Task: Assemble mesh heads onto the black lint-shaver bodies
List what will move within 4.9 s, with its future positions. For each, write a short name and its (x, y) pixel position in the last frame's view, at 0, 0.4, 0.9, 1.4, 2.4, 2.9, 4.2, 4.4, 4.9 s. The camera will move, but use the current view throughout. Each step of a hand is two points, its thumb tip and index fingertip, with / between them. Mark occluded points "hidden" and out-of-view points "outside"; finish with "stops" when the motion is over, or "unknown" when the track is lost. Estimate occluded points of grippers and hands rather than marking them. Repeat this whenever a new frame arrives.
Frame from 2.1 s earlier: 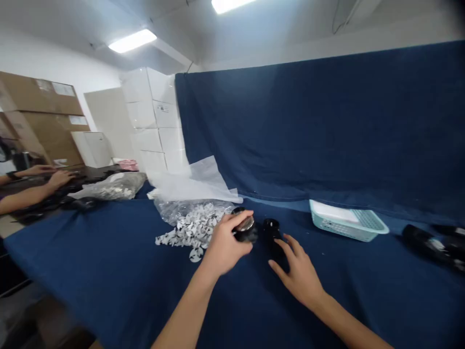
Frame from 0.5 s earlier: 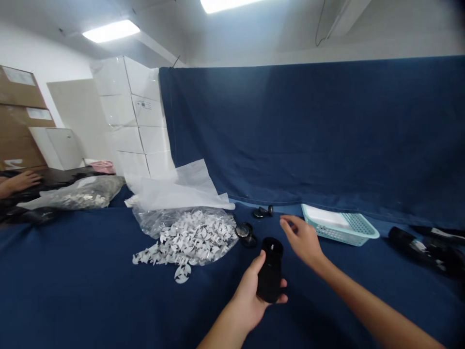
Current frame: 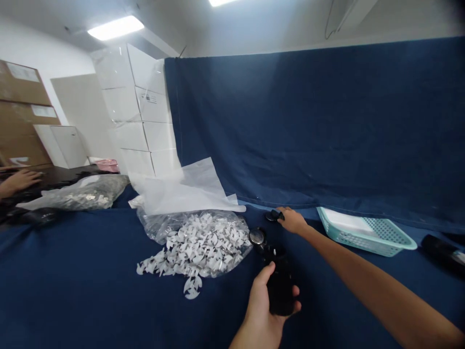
black lint-shaver body: (280, 282) (284, 284) (283, 285) (285, 290) (273, 281) (275, 280) (297, 284) (299, 285) (303, 289)
white plastic blade rotor: hidden hidden hidden hidden hidden hidden (333, 250) (329, 249) (321, 255)
round black-rimmed mesh head: (280, 215) (279, 213) (281, 214) (294, 215) stops
left hand: (270, 263)/(282, 271) (278, 267)/(281, 270) (278, 267)/(279, 267) (281, 273)/(279, 271) (267, 267)/(270, 268) (276, 271)/(274, 266) (287, 260)/(308, 270) (290, 261)/(311, 272) (294, 264)/(312, 276)
right hand: (278, 218)/(279, 210) (276, 213)/(274, 205) (281, 215)/(284, 209) (293, 217)/(297, 208) (262, 213)/(258, 209) (233, 240)/(229, 238) (348, 253)/(350, 261) (340, 254)/(351, 267) (332, 257)/(334, 265)

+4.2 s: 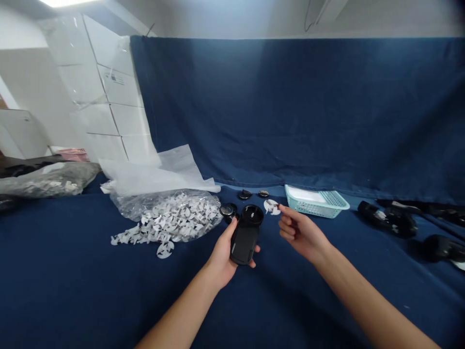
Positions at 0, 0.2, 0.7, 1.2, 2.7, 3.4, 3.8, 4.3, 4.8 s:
black lint-shaver body: (246, 236) (247, 236) (250, 239) (249, 239) (253, 224) (252, 228) (250, 227) (251, 229) (251, 233)
white plastic blade rotor: (272, 207) (271, 208) (265, 213) (261, 216) (267, 211) (263, 210) (260, 207) (261, 210) (262, 214)
left hand: (238, 218)/(256, 226) (240, 219)/(258, 227) (244, 221)/(259, 230) (245, 221)/(258, 230) (252, 225)/(243, 207) (249, 223)/(243, 209) (247, 222)/(241, 208) (248, 223)/(244, 209) (247, 224)/(245, 212)
right hand: (280, 206)/(284, 214) (277, 209)/(285, 219) (271, 212)/(275, 219) (268, 214)/(266, 216) (272, 213)/(267, 216) (276, 215)/(267, 210) (273, 217)/(263, 212) stops

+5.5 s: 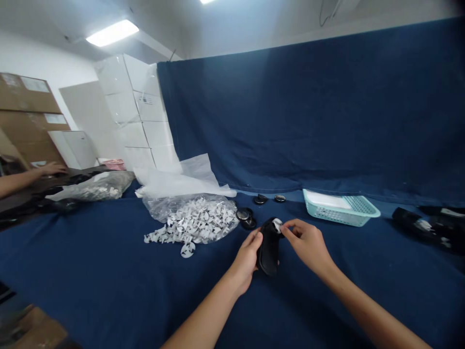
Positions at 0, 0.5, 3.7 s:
black lint-shaver body: (270, 248) (273, 266) (273, 266)
white plastic blade rotor: (278, 226) (268, 238) (270, 243)
left hand: (264, 233)/(267, 229) (253, 244)/(252, 242) (248, 297)/(253, 307)
right hand: (283, 228)/(283, 233) (277, 240)/(275, 243) (272, 255)/(269, 244)

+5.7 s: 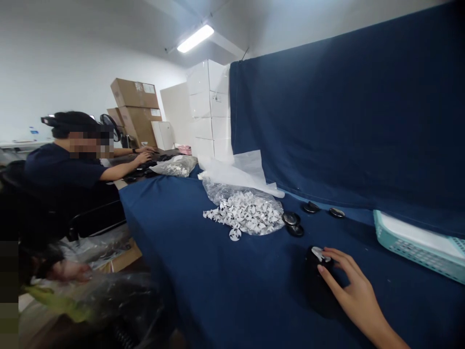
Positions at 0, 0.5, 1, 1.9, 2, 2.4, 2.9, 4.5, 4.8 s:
round black-rimmed mesh head: (336, 212) (336, 212) (336, 212) (334, 208) (333, 208) (331, 210) (338, 233) (346, 254) (346, 254)
right hand: (323, 268)/(323, 255) (323, 266)/(322, 256) (323, 266)/(322, 254) (332, 210)/(332, 205) (329, 210)/(333, 205) (327, 210)/(332, 208) (334, 236)/(333, 223) (274, 276)/(263, 260) (225, 242)/(224, 215)

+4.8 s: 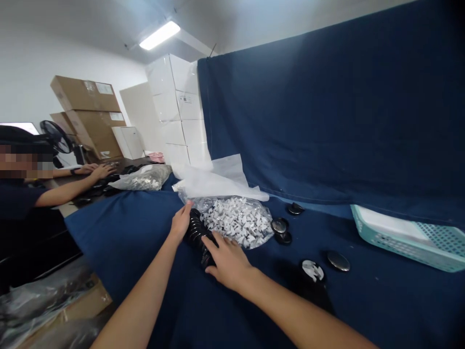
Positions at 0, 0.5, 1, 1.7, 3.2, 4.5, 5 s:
black lint-shaver body: (311, 289) (311, 289) (311, 289) (311, 289) (311, 289) (316, 302) (318, 307)
round black-rimmed mesh head: (338, 261) (338, 261) (338, 261) (338, 261) (333, 263) (343, 246) (323, 265)
stack of black mesh heads: (200, 238) (200, 223) (201, 220) (215, 220) stops
left hand: (190, 201)/(194, 206) (192, 202)/(190, 205) (196, 199)/(193, 200) (188, 205)/(189, 203) (281, 268)/(282, 258) (319, 260)/(312, 245) (330, 295)/(307, 240)
right hand: (207, 272)/(204, 238) (206, 251)/(204, 231) (201, 249)/(202, 223) (317, 298)/(307, 295) (331, 266)/(323, 252) (342, 252)/(332, 232) (327, 277)/(309, 244)

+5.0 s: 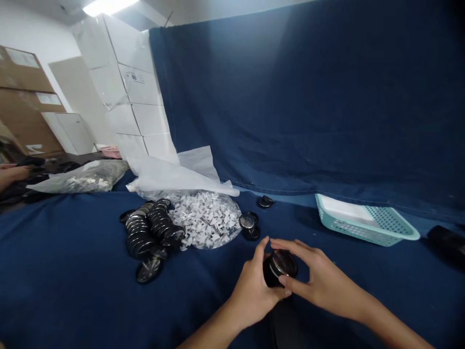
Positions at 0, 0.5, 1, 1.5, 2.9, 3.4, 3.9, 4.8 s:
black lint-shaver body: (283, 302) (283, 315) (279, 332) (287, 324) (286, 326) (288, 320) (286, 283) (291, 285)
round black-rimmed mesh head: (283, 264) (286, 274) (297, 289) (291, 278) (287, 281) (288, 273) (288, 252) (294, 253)
left hand: (290, 295)/(271, 237) (294, 303)/(272, 237) (302, 331)/(280, 243) (301, 306)/(273, 234) (296, 305)/(266, 235) (296, 295)/(272, 237) (303, 277)/(280, 219) (302, 274)/(279, 214)
right hand: (287, 277)/(271, 243) (297, 294)/(270, 254) (317, 311)/(278, 276) (298, 301)/(272, 267) (290, 309)/(272, 270) (281, 282)/(284, 265) (299, 267)/(288, 221) (302, 274)/(289, 225)

